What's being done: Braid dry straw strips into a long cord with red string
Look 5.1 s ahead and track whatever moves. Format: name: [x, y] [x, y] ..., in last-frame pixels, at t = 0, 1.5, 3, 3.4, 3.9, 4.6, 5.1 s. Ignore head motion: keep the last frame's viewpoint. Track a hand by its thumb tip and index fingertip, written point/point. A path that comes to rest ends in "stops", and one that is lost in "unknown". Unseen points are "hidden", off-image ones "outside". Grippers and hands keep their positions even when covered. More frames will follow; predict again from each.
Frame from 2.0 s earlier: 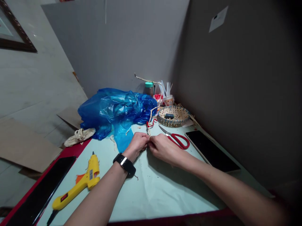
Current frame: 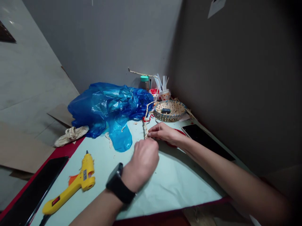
braided straw cord with red string: [145, 128] [145, 127] [144, 126] [144, 127] [142, 125] [144, 120] [142, 119]
red-handled scissors: [176, 134] [176, 134] [176, 134] [176, 134] [164, 130] [163, 125] [157, 129]
left hand: [153, 146]/[155, 150] [150, 136]/[147, 138] [147, 136]/[146, 134] [146, 137]/[146, 135] [145, 136]/[145, 133] [147, 129]/[149, 128] [144, 131]/[146, 124]
right hand: [148, 136]/[152, 139] [153, 135]/[155, 141] [151, 131]/[150, 132] [152, 123]/[151, 125] [167, 134]/[170, 133] [167, 138]/[162, 127] [163, 145]/[156, 128]

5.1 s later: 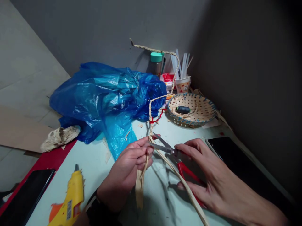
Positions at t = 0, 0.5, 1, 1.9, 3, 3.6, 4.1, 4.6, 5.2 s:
braided straw cord with red string: [151, 129] [151, 129] [151, 131] [155, 135] [154, 138] [153, 141] [154, 149] [155, 148] [153, 145]
red-handled scissors: [178, 160] [171, 157] [166, 151] [173, 158] [198, 156] [218, 183] stops
left hand: [153, 150]/[156, 138] [155, 150]/[156, 144] [156, 149]/[153, 150] [158, 156]/[156, 155] [159, 153]/[156, 152] [157, 160]/[156, 159] [162, 176]/[169, 185] [156, 157]/[156, 161] [158, 160]/[157, 171]
right hand: [183, 178]/[174, 151] [176, 162]/[166, 146] [170, 156]/[162, 141] [175, 157]/[170, 153] [191, 151]/[186, 149] [155, 152]/[159, 159] [158, 158]/[157, 165] [158, 161]/[158, 169] [165, 160]/[164, 165]

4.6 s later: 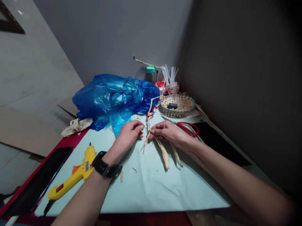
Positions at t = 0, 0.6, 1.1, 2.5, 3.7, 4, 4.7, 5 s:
left hand: [148, 128]/[149, 132] [152, 135]/[150, 142] [149, 136]/[145, 139] [159, 143]/[159, 146] [150, 137]/[146, 143] [151, 138]/[151, 141] [150, 140]/[149, 135] [145, 137]/[145, 145]
right hand: [150, 131]/[151, 138] [156, 134]/[156, 139] [150, 142]/[152, 147] [152, 137]/[155, 141] [152, 144]/[152, 145] [152, 131]/[157, 140] [147, 137]/[151, 145] [149, 137]/[151, 141]

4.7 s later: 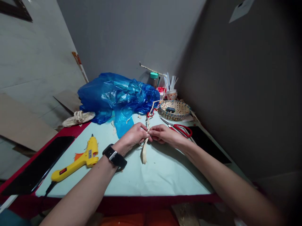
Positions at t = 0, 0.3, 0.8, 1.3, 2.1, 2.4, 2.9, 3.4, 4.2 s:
left hand: [150, 136]/[150, 131] [146, 133]/[146, 140] [155, 142]/[151, 148] [152, 133]/[152, 137] [151, 133]/[148, 139] [153, 134]/[152, 139] [155, 136]/[155, 140] [152, 130]/[150, 135] [154, 130]/[148, 137]
right hand: [148, 133]/[151, 140] [149, 133]/[150, 138] [148, 132]/[150, 135] [149, 134]/[151, 139] [151, 140]/[149, 142] [153, 131]/[154, 139] [151, 132]/[153, 138] [150, 130]/[149, 130] [153, 134]/[154, 135]

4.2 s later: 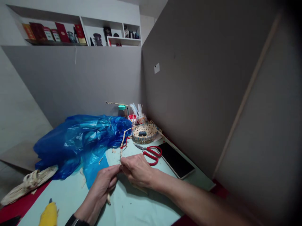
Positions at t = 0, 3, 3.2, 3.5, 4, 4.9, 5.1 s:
loose dry straw strip: [161, 134] [157, 137] [156, 137] [155, 137] [157, 150] [145, 179] [131, 170]
left hand: [123, 164]/[121, 173] [126, 167]/[126, 171] [126, 167]/[125, 171] [127, 166]/[127, 170] [125, 168]/[127, 170] stops
right hand: [124, 168]/[126, 169] [158, 137]/[159, 134] unknown

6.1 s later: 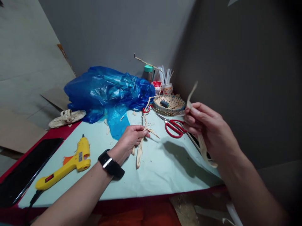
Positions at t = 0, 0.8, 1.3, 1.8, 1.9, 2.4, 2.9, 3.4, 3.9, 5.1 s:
loose dry straw strip: [198, 133] [152, 134] [151, 131] [188, 150] [188, 147] [179, 151] [131, 165] [136, 166] [137, 164] [136, 160]
left hand: [149, 132]/[150, 133] [148, 129]/[148, 134] [148, 129]/[147, 134] [149, 131]/[149, 135] [149, 131]/[148, 136] [148, 133]/[143, 137] [148, 134]/[151, 130] [149, 136]/[149, 130] [146, 132]/[147, 130] [145, 123]/[144, 129]
right hand: [188, 111]/[187, 115] [152, 134]/[155, 141] [152, 132]/[152, 139] [155, 134]/[153, 137] [154, 135]/[154, 138] [147, 141]/[144, 141] [143, 128]/[146, 134] [147, 130]/[148, 137] [148, 130]/[152, 140] [148, 129]/[148, 138]

